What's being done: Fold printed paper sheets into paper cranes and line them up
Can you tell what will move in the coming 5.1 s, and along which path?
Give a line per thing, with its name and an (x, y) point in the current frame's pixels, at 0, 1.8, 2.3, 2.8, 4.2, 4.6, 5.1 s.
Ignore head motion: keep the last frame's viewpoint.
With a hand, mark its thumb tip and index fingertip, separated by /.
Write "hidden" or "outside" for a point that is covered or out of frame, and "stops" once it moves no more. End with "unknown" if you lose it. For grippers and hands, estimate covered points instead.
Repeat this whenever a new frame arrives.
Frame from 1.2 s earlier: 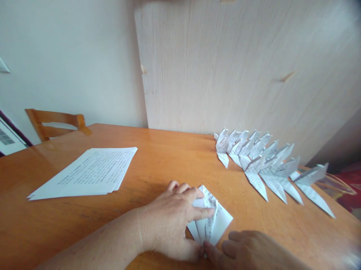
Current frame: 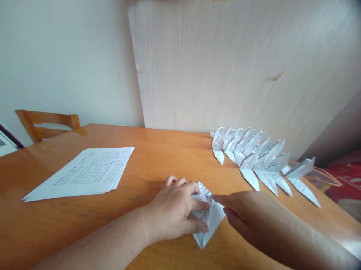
left hand: (210, 234)/(212, 211) (209, 233)/(211, 210) (209, 233)/(209, 211) (209, 233)/(209, 212) (206, 232)/(211, 214) (205, 230)/(212, 212) (203, 227)/(211, 212)
right hand: (225, 207)/(220, 215) (227, 202)/(218, 207) unknown

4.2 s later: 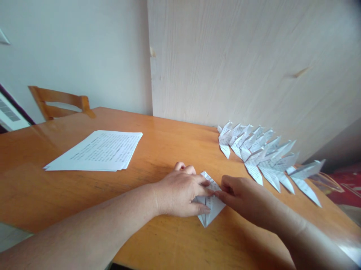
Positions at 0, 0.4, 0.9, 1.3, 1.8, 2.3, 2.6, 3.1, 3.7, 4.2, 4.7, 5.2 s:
left hand: (209, 213)/(214, 199) (208, 212)/(215, 198) (206, 210)/(214, 198) (205, 208)/(198, 195) (206, 208)/(195, 197) (205, 209)/(196, 197) (204, 207)/(195, 196) (204, 206)/(195, 197) (205, 196)/(198, 192) (206, 197)/(198, 192) (206, 197)/(199, 192) (207, 205)/(198, 188)
right hand: (219, 191)/(228, 198) (223, 189)/(233, 197) (222, 188)/(230, 196) (223, 188)/(231, 195) (215, 199)/(222, 204) (214, 200)/(221, 204) (214, 199)/(223, 206) (212, 200)/(221, 205) (209, 198)/(221, 206) (216, 205)/(221, 207) (218, 208)/(221, 208) (219, 209)/(222, 208)

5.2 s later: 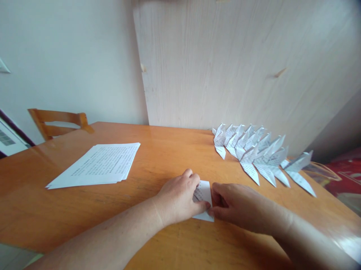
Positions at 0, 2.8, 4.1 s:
left hand: (206, 207)/(197, 192) (202, 198)/(197, 191) (199, 200)/(196, 186)
right hand: (218, 210)/(221, 209) (214, 203)/(208, 210) (205, 190)/(199, 192)

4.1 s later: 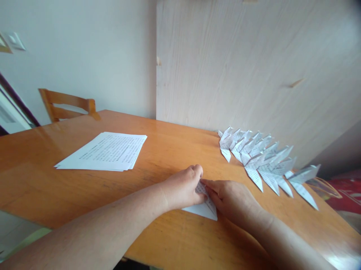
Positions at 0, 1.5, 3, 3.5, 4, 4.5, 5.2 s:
right hand: (210, 188)/(203, 190) (219, 203)/(212, 209) unknown

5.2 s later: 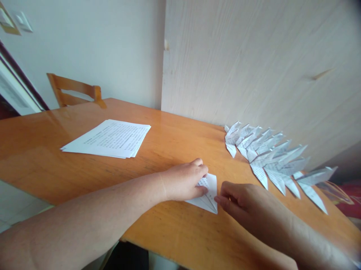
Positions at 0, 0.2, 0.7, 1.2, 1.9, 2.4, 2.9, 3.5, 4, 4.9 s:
partly folded printed paper: (206, 194) (206, 193) (200, 191) (197, 189) (197, 188) (203, 179) (211, 165) (211, 166) (210, 165) (217, 161)
left hand: (208, 191)/(206, 182) (208, 191)/(204, 182) (204, 189)/(200, 170) (190, 164)/(187, 160) (191, 169)/(187, 167) (195, 156)/(193, 153) (198, 146)/(195, 141) (212, 157)/(215, 155) (212, 157)/(216, 153) (195, 157)/(211, 137)
right hand: (222, 195)/(229, 208) (216, 196)/(227, 206) (212, 199)/(225, 205) (211, 198)/(224, 204) (212, 198)/(222, 203) (217, 173)/(223, 176) (220, 171)/(215, 178) (219, 171)/(214, 178) (217, 173)/(211, 178) (226, 166)/(225, 172)

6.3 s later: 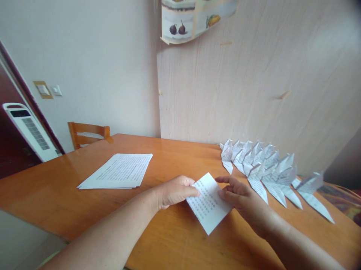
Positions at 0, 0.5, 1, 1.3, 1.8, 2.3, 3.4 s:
partly folded printed paper: (209, 202) (215, 188) (203, 212) (204, 221) (207, 208) (205, 209) (200, 205)
left hand: (205, 197)/(205, 200) (200, 176)/(194, 172) (197, 192)/(200, 182) (201, 193)/(201, 180) (199, 202)/(207, 202) (197, 203)/(206, 202) (189, 216)/(202, 205)
right hand: (218, 189)/(215, 182) (224, 182)/(225, 173) (220, 182)/(215, 182) (214, 209)/(205, 194) (213, 200)/(215, 207) (232, 225)/(217, 219) (212, 201)/(214, 212)

